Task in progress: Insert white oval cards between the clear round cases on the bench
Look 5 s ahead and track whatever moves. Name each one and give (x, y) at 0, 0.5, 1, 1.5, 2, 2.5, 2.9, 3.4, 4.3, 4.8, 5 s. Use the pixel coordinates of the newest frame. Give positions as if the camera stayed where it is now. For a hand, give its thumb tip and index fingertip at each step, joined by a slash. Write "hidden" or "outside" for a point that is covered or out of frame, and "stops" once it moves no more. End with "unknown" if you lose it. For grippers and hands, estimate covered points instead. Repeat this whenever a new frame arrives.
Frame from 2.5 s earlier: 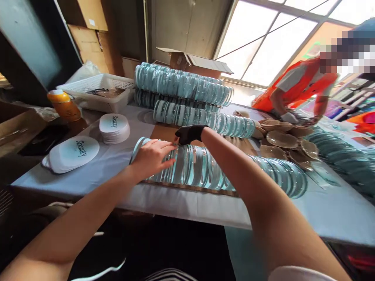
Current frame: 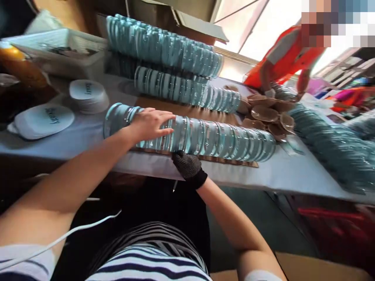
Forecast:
row of clear round cases: (190, 137) (190, 137) (190, 137) (190, 137) (191, 135) (183, 137) (186, 137) (169, 135) stops
left hand: (172, 128)/(175, 116) (190, 134)/(192, 118) (189, 134)/(191, 119) (188, 134)/(191, 120) (187, 135)/(189, 120) (183, 135)/(190, 121) (182, 135)/(189, 120) (165, 133)/(168, 116) (183, 133)/(187, 120) (183, 134)/(185, 120) (182, 134)/(184, 120)
right hand: (176, 155)/(172, 155) (197, 117)/(193, 113) (193, 116)/(190, 116) (188, 164)/(184, 162) unknown

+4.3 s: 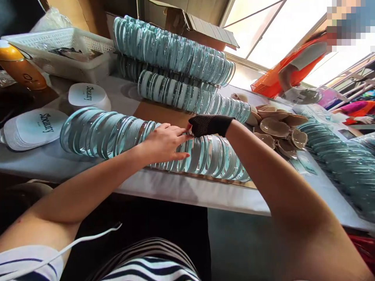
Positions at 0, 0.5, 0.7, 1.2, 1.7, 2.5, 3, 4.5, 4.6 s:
left hand: (188, 154)/(193, 138) (188, 154)/(190, 138) (187, 154)/(189, 137) (206, 159)/(207, 136) (205, 160)/(206, 138) (219, 166)/(232, 144) (219, 166)/(229, 145) (241, 170)/(241, 151) (240, 171)/(240, 151)
right hand: (195, 133)/(187, 132) (195, 164)/(192, 164) (186, 181)/(183, 177) (215, 136)/(209, 132) (215, 160)/(211, 159) unknown

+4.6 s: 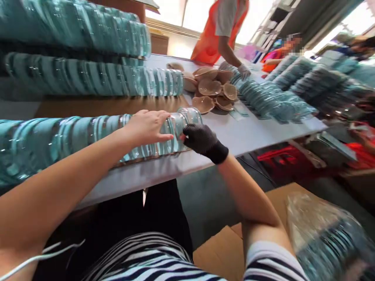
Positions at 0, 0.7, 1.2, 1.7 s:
left hand: (172, 135)/(169, 116) (189, 130)/(189, 108) (188, 132)/(188, 111) (189, 133)/(189, 112)
right hand: (181, 136)/(181, 137) (197, 106)/(194, 103) (185, 106)/(184, 106) (194, 148)/(192, 148)

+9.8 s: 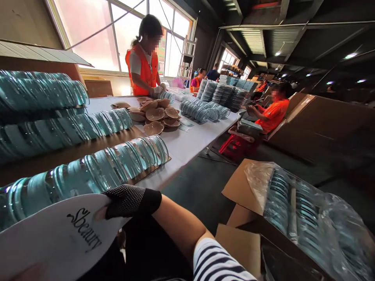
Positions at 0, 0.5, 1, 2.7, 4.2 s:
stack of white oval cards: (62, 238) (71, 195) (96, 148) (157, 119) (160, 122)
white oval card: hidden hidden (190, 140) (159, 147) hidden
right hand: (99, 220)/(99, 209) (110, 193)/(110, 170) (191, 148)/(192, 146) (160, 143)/(160, 151) (157, 144)/(161, 146)

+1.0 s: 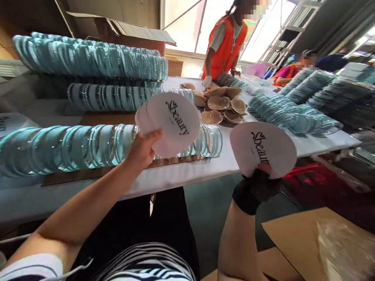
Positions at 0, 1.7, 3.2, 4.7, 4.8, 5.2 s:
stack of white oval cards: (169, 123) (226, 111) (227, 115) (221, 108) (217, 110) (212, 109)
white oval card: (262, 150) (214, 142) hidden hidden hidden hidden
left hand: (165, 132)/(161, 120) (225, 112)/(222, 109) (225, 115)/(222, 112) (219, 113)/(222, 104) (219, 113)/(221, 105) (211, 112)/(207, 106)
right hand: (260, 161)/(260, 158) (218, 138)/(213, 147) (214, 138)/(217, 142) (205, 134)/(207, 139) (204, 136)/(208, 141) (212, 132)/(212, 135)

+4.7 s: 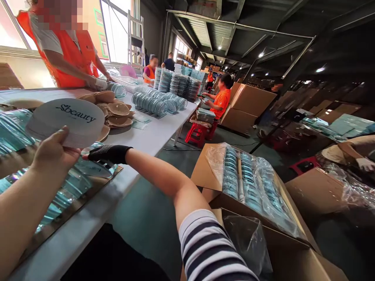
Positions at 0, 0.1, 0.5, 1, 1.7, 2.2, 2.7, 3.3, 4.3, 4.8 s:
stack of white oval cards: (67, 123) (67, 127) (50, 131) (27, 145) (36, 132) (29, 132) (25, 134) outside outside outside
white oval card: hidden hidden hidden hidden (98, 178) (71, 170) (61, 177) hidden hidden hidden
white oval card: hidden hidden hidden hidden hidden hidden hidden outside (43, 187) (35, 194)
left hand: (71, 130)/(63, 119) (74, 129)/(66, 120) (48, 135)/(40, 129) (8, 156)/(13, 150) (28, 134)/(16, 130) (22, 135)/(16, 129) (20, 135)/(12, 128) outside outside outside
right hand: (79, 160)/(89, 163) (78, 164)/(92, 163) (85, 153)/(93, 154) (81, 139)/(87, 126) (103, 178)/(108, 174) (79, 167)/(85, 168) (69, 182)/(60, 179) (28, 149)/(41, 131) (57, 200)/(70, 189) (40, 193)/(54, 193)

